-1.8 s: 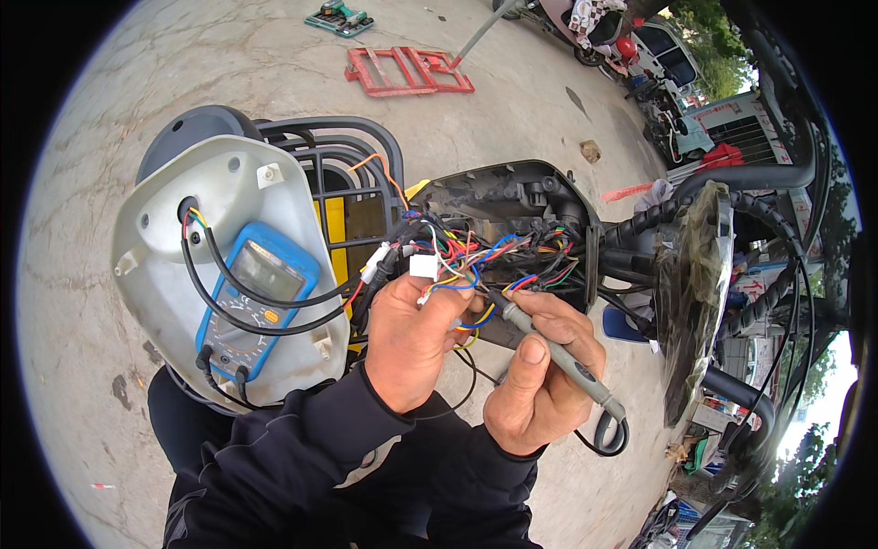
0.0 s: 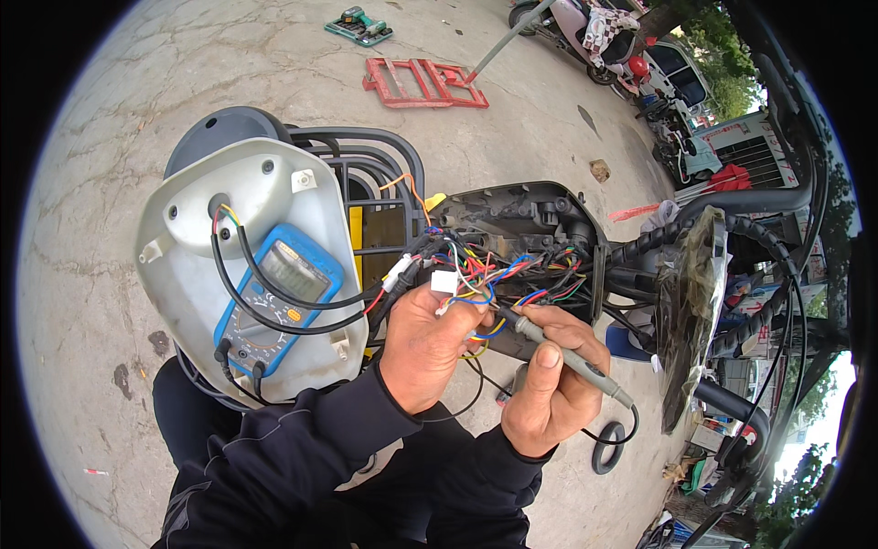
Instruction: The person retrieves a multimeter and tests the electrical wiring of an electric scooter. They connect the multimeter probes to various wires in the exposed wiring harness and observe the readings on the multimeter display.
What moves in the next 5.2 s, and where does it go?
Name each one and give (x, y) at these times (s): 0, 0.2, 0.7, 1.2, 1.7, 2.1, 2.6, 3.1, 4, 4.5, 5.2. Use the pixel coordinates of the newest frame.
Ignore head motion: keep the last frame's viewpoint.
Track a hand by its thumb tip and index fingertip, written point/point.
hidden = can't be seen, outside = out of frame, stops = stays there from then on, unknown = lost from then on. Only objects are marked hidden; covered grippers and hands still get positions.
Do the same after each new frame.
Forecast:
grey multimeter probe: (569, 358) (572, 357) (568, 357) (568, 356) (572, 359) (567, 355) (566, 349) (588, 396) (544, 360) (538, 370) (538, 366)
left hand: (479, 302)/(487, 303) (483, 299)/(488, 299) (481, 299)/(485, 299) (481, 298)/(485, 298) (481, 300)/(486, 300) (476, 302)/(486, 297) (479, 301)/(488, 290) (469, 293)/(477, 297) (473, 303)/(481, 293) (484, 306)/(488, 300) (493, 314)/(493, 307)
right hand: (548, 346)/(557, 327) (548, 344)/(560, 328) (549, 345)/(557, 327) (549, 342)/(560, 324) (546, 344)/(564, 326) (544, 342)/(559, 325) (544, 334)/(556, 320) (592, 389)/(588, 365) (531, 331)/(531, 310) (524, 339)/(545, 301) (519, 345)/(537, 297)

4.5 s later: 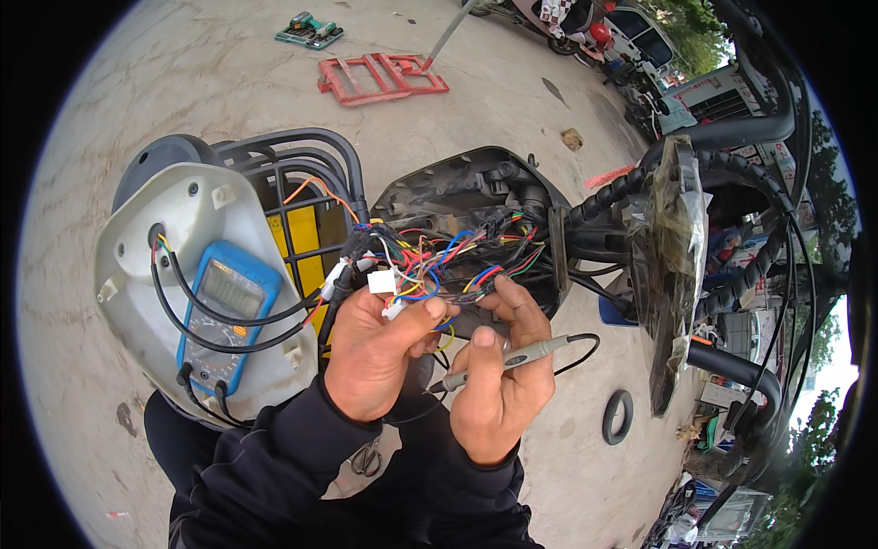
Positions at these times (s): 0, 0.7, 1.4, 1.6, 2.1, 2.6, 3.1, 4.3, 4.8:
left hand: (439, 299)/(444, 291) (448, 306)/(449, 299) (436, 301)/(438, 300) (435, 297)/(446, 291) (436, 294)/(445, 300) (446, 300)/(444, 315) (448, 301)/(447, 310) stops
right hand: (486, 330)/(507, 283) (485, 334)/(499, 280) (491, 344)/(496, 289) (492, 345)/(498, 289) (491, 342)/(494, 292) stops

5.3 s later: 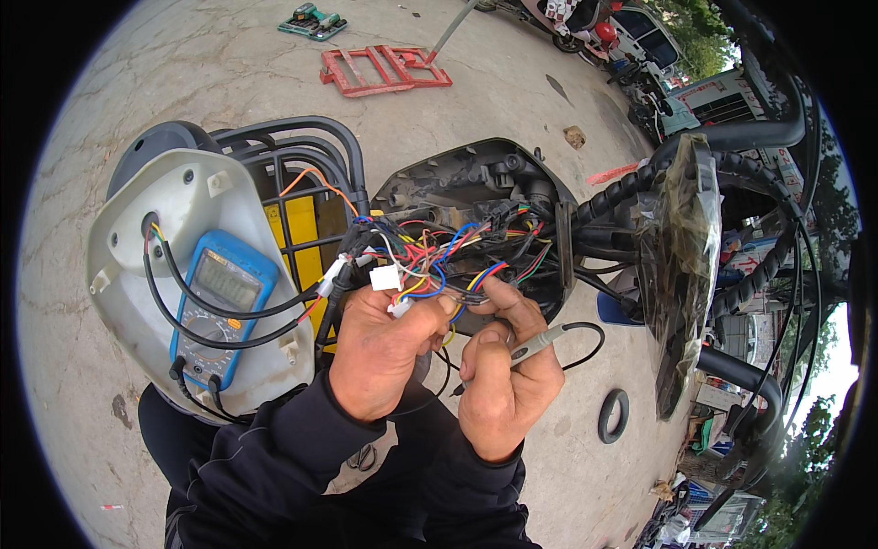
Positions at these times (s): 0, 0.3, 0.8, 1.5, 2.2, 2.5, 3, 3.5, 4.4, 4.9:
left hand: (448, 301)/(451, 300) (450, 301)/(451, 300) (448, 300)/(452, 301) (449, 289)/(450, 302) (447, 292)/(447, 297) (448, 293)/(448, 298) (447, 292)/(450, 294) (435, 292)/(445, 296) (420, 283)/(433, 280) (414, 279)/(433, 283)
right hand: (491, 340)/(493, 283) (491, 340)/(494, 284) (490, 340)/(493, 283) (490, 341)/(495, 283) (490, 338)/(510, 276) (490, 338)/(510, 277) (487, 341)/(505, 277) (475, 338)/(481, 282) (484, 339)/(484, 285) (474, 339)/(473, 296)

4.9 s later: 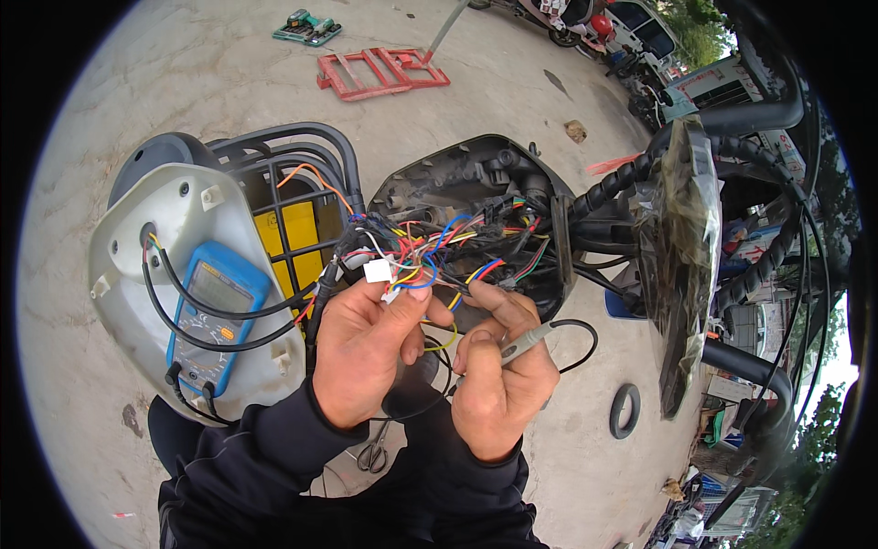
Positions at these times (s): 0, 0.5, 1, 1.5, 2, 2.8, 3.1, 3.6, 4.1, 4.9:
grey multimeter probe: (505, 354) (504, 362) (515, 369) (525, 371) (522, 372) (523, 376) (525, 377) (521, 380) (521, 376) (492, 389)
multicolored wiring harness with white connectors: (418, 259) (436, 280) (435, 289) (439, 286) (440, 283) (443, 287) (447, 288) (441, 291) (442, 290) (434, 290)
left hand: (418, 283)/(436, 286) (419, 304)/(438, 302) (431, 319)/(447, 310) (441, 325)/(453, 308) (448, 334)/(457, 311) (459, 339)/(469, 317) (462, 339)/(473, 313) (453, 339)/(464, 315) (450, 341)/(461, 322) (466, 379)/(466, 315)
right hand: (479, 339)/(476, 297) (489, 344)/(485, 304) (496, 349)/(491, 308) (503, 353)/(500, 310) (501, 353)/(499, 316) (505, 358)/(507, 317) (509, 358)/(513, 314) (501, 361)/(506, 313) (498, 360)/(502, 314) (479, 355)/(455, 301)

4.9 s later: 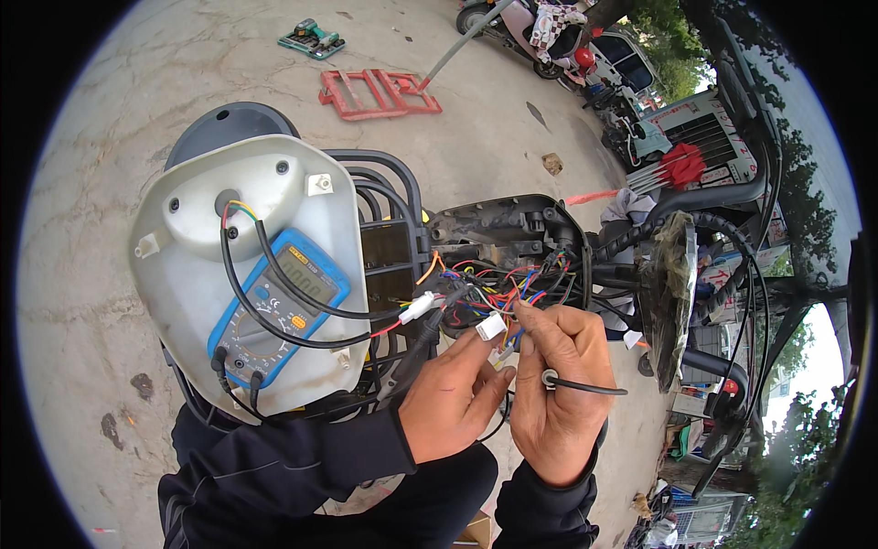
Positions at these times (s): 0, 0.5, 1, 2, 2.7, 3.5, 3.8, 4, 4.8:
grey multimeter probe: (546, 377) (456, 279) (422, 212) (510, 366) (574, 429) (568, 398) (568, 410) (566, 408) (559, 403)
multicolored wiring harness with white connectors: (501, 302) (526, 289) (551, 276) (499, 295) (498, 309) (496, 303) stops
left hand: (506, 378)/(506, 326) (488, 406)/(478, 349) (475, 410)/(463, 398) (459, 367)/(474, 331) (451, 359)/(466, 348) (453, 361)/(468, 348) (451, 363)/(467, 347) (448, 362)/(466, 347) (444, 358)/(464, 345)
right hand: (528, 354)/(525, 310) (440, 282)/(434, 227) (415, 219)/(415, 190) (463, 349)/(475, 337) (663, 409)/(574, 400) (537, 393)/(557, 364) (516, 398)/(543, 379) (511, 394)/(535, 379) (501, 387)/(523, 373)

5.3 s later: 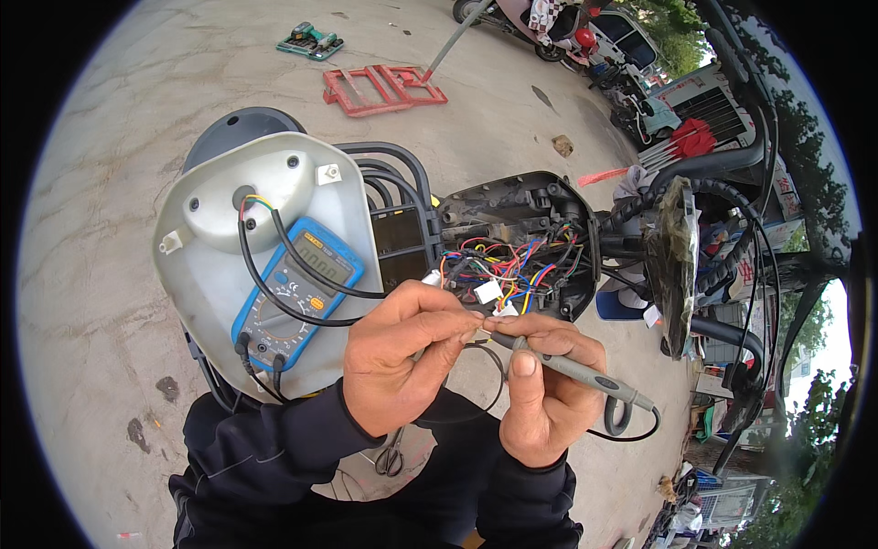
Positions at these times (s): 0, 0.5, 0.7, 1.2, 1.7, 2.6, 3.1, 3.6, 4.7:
grey multimeter probe: (571, 368) (571, 366) (571, 365) (573, 369) (570, 369) (569, 366) (570, 368) (568, 369) (473, 374)
left hand: (459, 334)/(476, 320) (469, 334)/(484, 320) (468, 337)/(483, 320) (466, 333)/(479, 321) (465, 333)/(479, 320) (468, 332)/(484, 319) (469, 333)/(481, 320) (467, 335)/(482, 321) (260, 468)/(300, 456)

